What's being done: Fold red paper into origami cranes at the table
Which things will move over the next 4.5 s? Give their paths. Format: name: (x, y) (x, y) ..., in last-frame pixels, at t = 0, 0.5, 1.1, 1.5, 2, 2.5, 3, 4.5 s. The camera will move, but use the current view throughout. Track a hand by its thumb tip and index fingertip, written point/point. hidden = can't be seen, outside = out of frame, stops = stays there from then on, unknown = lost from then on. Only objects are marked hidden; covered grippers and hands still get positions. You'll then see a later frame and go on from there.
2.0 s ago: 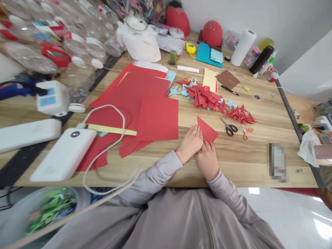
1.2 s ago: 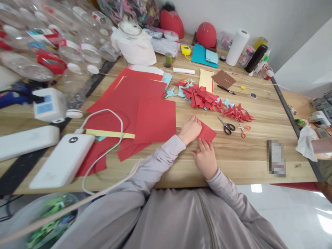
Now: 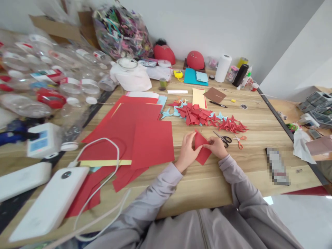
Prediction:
folded red paper: (202, 148) (202, 136) (201, 138) (200, 135) (204, 136) (201, 137) (204, 138) (205, 144)
left hand: (201, 145)/(197, 133) (196, 141)/(196, 133) (198, 147)/(199, 137) (198, 145)/(198, 136) (199, 144)/(200, 142) (198, 142)/(197, 140) (198, 141)/(197, 144) (202, 145)/(200, 145)
right hand: (203, 145)/(207, 145) (210, 137)/(212, 129) (207, 140)/(205, 137) (204, 151)/(203, 133) (204, 143)/(206, 141) (204, 142)/(210, 134) (202, 143)/(203, 140) (204, 142)/(207, 140)

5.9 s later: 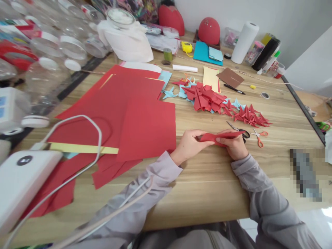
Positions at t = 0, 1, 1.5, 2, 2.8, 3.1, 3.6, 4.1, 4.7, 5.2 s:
folded red paper: (217, 138) (217, 130) (216, 130) (216, 130) (217, 136) (213, 130) (209, 147) (210, 149) stops
left hand: (215, 142)/(212, 137) (210, 133)/(207, 132) (214, 141)/(210, 133) (214, 141)/(210, 134) (215, 140)/(213, 138) (212, 135)/(209, 134) (210, 133)/(206, 134) (209, 132)/(203, 140) (212, 136)/(207, 140) (208, 130)/(203, 142)
right hand: (215, 140)/(218, 135) (214, 138)/(213, 134) (213, 139)/(213, 137) (213, 140)/(214, 139) (221, 129)/(215, 132) (218, 133)/(215, 135) (212, 142)/(212, 145) (212, 140)/(211, 145) (212, 139)/(212, 145) (211, 142)/(211, 146)

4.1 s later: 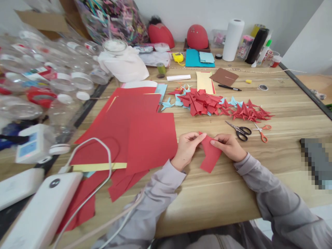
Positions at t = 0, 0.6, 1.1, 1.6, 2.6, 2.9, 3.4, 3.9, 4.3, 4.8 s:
folded red paper: (210, 151) (211, 151) (210, 153) (210, 149) (211, 134) (209, 133) (207, 138) (207, 138) (209, 134) (209, 133)
left hand: (207, 135)/(203, 143) (210, 139)/(206, 142) (205, 133)/(203, 145) (216, 149)/(212, 143) (216, 149)/(213, 142) (213, 145)/(211, 139) (212, 142)/(211, 140) (212, 143)/(212, 139) (213, 145)/(211, 145) (214, 145)/(212, 142)
right hand: (211, 142)/(212, 147) (211, 141)/(212, 147) (210, 144)/(212, 148) (211, 140)/(215, 146) (213, 136)/(219, 140) (212, 142)/(216, 139) (211, 145)/(213, 141) (212, 144)/(215, 144) (212, 141)/(218, 144) (212, 139)/(216, 143)

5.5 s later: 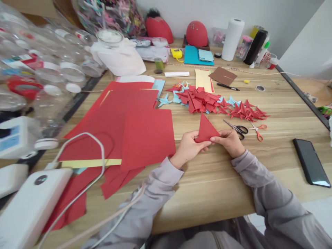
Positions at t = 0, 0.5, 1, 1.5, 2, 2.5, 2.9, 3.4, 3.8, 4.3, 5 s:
folded red paper: (206, 130) (206, 130) (206, 129) (207, 130) (208, 127) (210, 126) (213, 124) (214, 123) (213, 125) (210, 130) (210, 129)
left hand: (214, 143)/(211, 139) (213, 143)/(211, 137) (213, 141)/(211, 136) (214, 143)/(210, 139) (212, 140)/(208, 134) (211, 139)/(207, 130) (210, 138)/(205, 126) (207, 134)/(201, 126) (205, 136)/(205, 130) (205, 139)/(209, 140) (206, 141)/(209, 141)
right hand: (210, 138)/(212, 141) (210, 142)/(212, 141) (210, 140)/(212, 139) (209, 143)/(211, 139) (215, 131)/(213, 136) (220, 126)/(218, 132) (223, 123)/(222, 128) (225, 123)/(223, 127) (214, 132)/(215, 125) (212, 134)/(211, 132) (211, 140)/(209, 143)

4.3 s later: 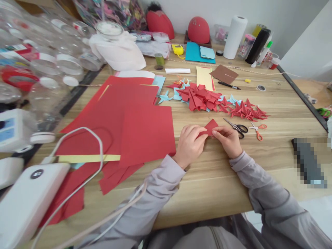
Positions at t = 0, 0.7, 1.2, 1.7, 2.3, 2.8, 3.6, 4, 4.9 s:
folded red paper: (210, 128) (211, 127) (211, 129) (210, 126) (208, 128) (207, 125) (209, 128) (208, 131) (209, 150)
left hand: (205, 137)/(209, 138) (206, 139)/(209, 139) (202, 136)/(208, 136) (190, 129)/(196, 128) (201, 134)/(206, 134) (198, 132)/(203, 132) (203, 128)/(203, 128) (200, 130)/(200, 129) (209, 141)/(205, 148)
right hand: (213, 132)/(212, 130) (211, 138)/(209, 141) (212, 137)/(211, 140) (216, 135)/(214, 138) (214, 136)/(213, 138) (219, 132)/(218, 127) (218, 128)/(220, 122) (222, 126)/(219, 127) (207, 139)/(210, 143)

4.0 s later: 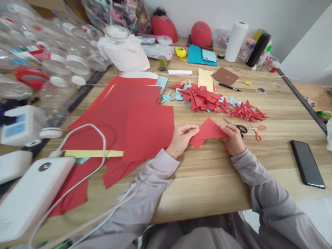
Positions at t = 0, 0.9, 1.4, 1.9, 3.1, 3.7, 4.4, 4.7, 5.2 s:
folded red paper: (208, 130) (209, 148) (214, 141) (215, 138) (210, 144) (207, 149) (205, 142) (206, 141) (209, 136)
left hand: (200, 129)/(200, 129) (209, 140)/(205, 147) (205, 136)/(204, 142) (200, 132)/(198, 139) (204, 131)/(199, 137) (207, 132)/(204, 135) (199, 123)/(196, 132) (202, 127)/(200, 132) (203, 126)/(204, 130)
right hand: (221, 125)/(219, 127) (207, 138)/(210, 142) (214, 131)/(217, 135) (218, 127)/(221, 131) (211, 136)/(212, 137) (210, 139)/(208, 143) (210, 135)/(211, 139) (211, 133)/(211, 138) (207, 140)/(209, 131)

